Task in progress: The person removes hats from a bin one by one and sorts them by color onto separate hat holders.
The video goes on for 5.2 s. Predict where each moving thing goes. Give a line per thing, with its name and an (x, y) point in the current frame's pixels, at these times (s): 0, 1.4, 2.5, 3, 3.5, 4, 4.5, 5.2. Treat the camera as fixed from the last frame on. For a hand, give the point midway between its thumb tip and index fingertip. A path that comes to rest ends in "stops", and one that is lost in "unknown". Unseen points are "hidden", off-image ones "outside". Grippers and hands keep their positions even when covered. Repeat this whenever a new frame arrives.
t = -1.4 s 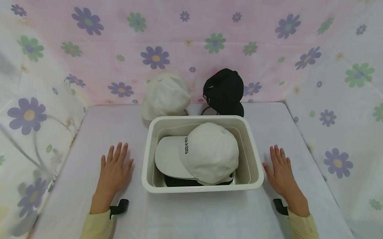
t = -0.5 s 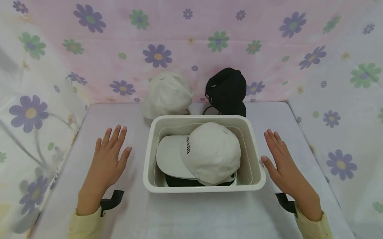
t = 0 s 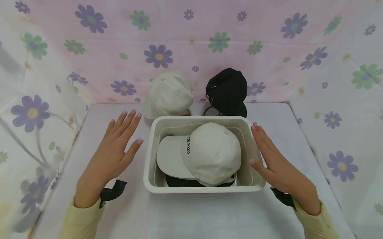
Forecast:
right hand: (247, 144) (229, 138) (214, 139) (217, 143) (217, 133) (209, 132) (212, 141) (214, 132)

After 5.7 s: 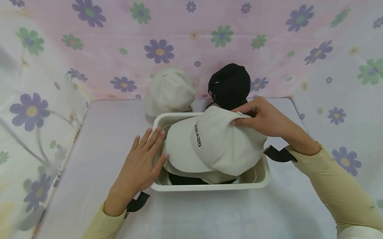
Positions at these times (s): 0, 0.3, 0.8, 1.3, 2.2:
white baseball cap with black lettering: (219, 141) (226, 134) (226, 118) (225, 89) (182, 54)
right hand: (226, 121) (231, 114) (238, 96) (235, 67) (186, 28)

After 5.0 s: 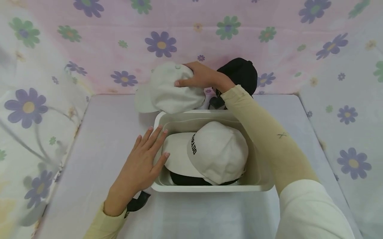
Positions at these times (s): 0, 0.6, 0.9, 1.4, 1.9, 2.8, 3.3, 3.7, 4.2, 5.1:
right hand: (171, 77) (173, 77) (181, 71) (193, 78) (192, 83) (191, 82) (190, 84) (193, 81) (189, 73) (184, 87)

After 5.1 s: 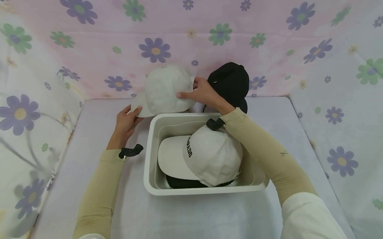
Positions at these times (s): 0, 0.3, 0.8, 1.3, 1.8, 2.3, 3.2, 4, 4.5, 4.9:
left hand: (136, 105) (135, 104) (137, 104) (137, 105) (137, 110) (131, 117) (144, 134) (163, 149) (160, 149) unknown
right hand: (178, 91) (179, 91) (183, 96) (183, 97) (183, 98) (190, 95) (215, 127) (221, 141) (218, 141) (215, 140)

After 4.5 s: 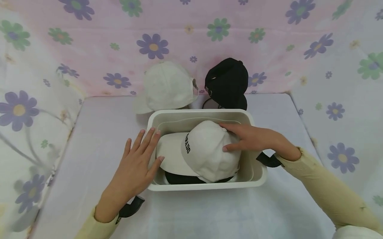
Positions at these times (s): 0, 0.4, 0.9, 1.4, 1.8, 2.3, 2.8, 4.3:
right hand: (216, 137) (214, 136) (216, 140) (217, 138) (212, 130) (203, 130) (203, 130) (208, 123)

